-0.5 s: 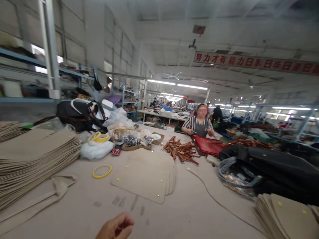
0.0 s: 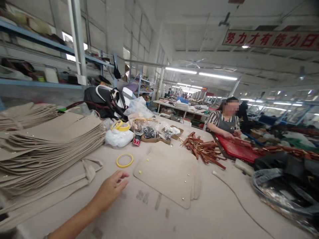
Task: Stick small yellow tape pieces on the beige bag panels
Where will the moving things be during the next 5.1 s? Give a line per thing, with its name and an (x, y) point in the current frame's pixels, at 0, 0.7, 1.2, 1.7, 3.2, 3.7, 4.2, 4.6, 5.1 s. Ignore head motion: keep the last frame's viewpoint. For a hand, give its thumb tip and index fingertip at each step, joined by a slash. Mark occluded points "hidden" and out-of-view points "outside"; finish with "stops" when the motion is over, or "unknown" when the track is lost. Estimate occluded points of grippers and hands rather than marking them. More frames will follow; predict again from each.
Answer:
fanned stack of beige bag panels: (167, 173) (167, 172) (166, 168) (165, 167) (162, 172) stops
left hand: (128, 180)/(129, 179) (152, 153)/(146, 149) (152, 157)/(148, 153) (152, 160)/(149, 154) (153, 162)/(149, 153) (153, 163)/(150, 152) unknown

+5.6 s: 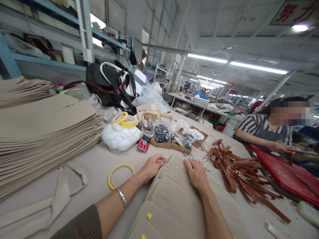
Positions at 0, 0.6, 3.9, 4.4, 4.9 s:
thin yellow tape roll: (122, 177) (122, 177) (122, 177) (124, 177) outside
fanned stack of beige bag panels: (175, 203) (175, 208) outside outside outside
left hand: (168, 164)/(167, 161) (167, 159)/(166, 155) outside/(147, 202) (118, 197)/(124, 189) unknown

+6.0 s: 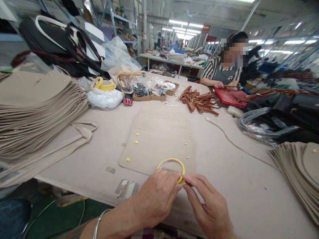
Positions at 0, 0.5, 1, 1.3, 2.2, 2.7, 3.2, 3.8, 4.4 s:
thin yellow tape roll: (171, 171) (170, 169) (173, 163) (168, 165) (166, 168) (166, 166) (164, 168) (167, 166) (168, 167)
left hand: (180, 187)/(183, 188) (179, 183)/(184, 184) (187, 176)/(187, 181) (181, 181)/(179, 183) (178, 188)/(176, 187) (177, 185)/(177, 185) (175, 180)/(180, 162) (178, 177)/(180, 182) (180, 184)/(178, 185)
right hand: (188, 188)/(181, 179) (188, 184)/(183, 185) (191, 170)/(192, 178) (190, 176)/(190, 182) (191, 179)/(192, 182) (186, 175)/(185, 180) (187, 180)/(183, 174) (187, 178)/(182, 180) (189, 162)/(189, 166)

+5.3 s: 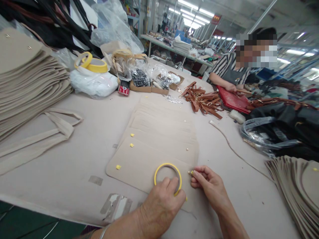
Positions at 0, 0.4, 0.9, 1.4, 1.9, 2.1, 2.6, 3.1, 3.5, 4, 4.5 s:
thin yellow tape roll: (167, 179) (168, 179) (168, 179) (168, 179) (168, 178) (168, 178) (169, 180) (172, 174) (162, 162) stops
left hand: (178, 198)/(179, 198) (179, 198)/(179, 198) (179, 199)/(179, 199) (176, 199)/(179, 197) (176, 197)/(179, 198) (177, 195)/(184, 196) (180, 197)/(188, 180) (183, 188)/(184, 194) (173, 178)/(172, 179) stops
right hand: (193, 171)/(194, 171) (187, 169)/(190, 171) (188, 169)/(190, 170) (191, 173)/(190, 178) (191, 174)/(186, 173) (190, 185)/(187, 185) (189, 197)/(181, 195) (189, 180)/(187, 187) (188, 169)/(186, 173) (189, 170)/(190, 169) (187, 168)/(185, 170)

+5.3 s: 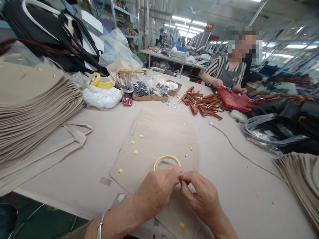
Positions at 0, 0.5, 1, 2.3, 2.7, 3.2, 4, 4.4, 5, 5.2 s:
thin yellow tape roll: (167, 167) (171, 159) (168, 160) (158, 141) (167, 152) (170, 157) stops
fanned stack of beige bag panels: (160, 150) (160, 150) (160, 150) (161, 157) (161, 149) stops
left hand: (177, 182)/(182, 175) (179, 169)/(180, 173) (178, 175)/(176, 177) (167, 150)/(168, 151) (177, 160)/(184, 149) (181, 168)/(181, 168) (176, 167)/(177, 169) stops
right hand: (185, 180)/(179, 182) (188, 161)/(187, 166) (186, 155)/(186, 160) (187, 168)/(184, 172) (190, 165)/(187, 159) (187, 168)/(183, 170) (192, 165)/(192, 169) (190, 167)/(190, 172) (192, 170)/(191, 171) (191, 167)/(190, 170)

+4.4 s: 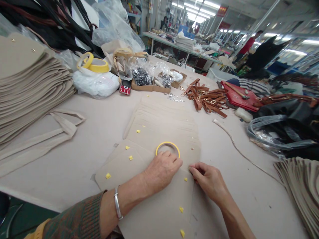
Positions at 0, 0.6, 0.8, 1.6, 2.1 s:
thin yellow tape roll: (167, 153) (167, 154) (167, 155) (161, 164) (156, 171)
right hand: (190, 167)/(189, 172) (193, 170)/(191, 171) (191, 167)/(189, 169) (189, 172)/(190, 165) (197, 172)/(198, 169)

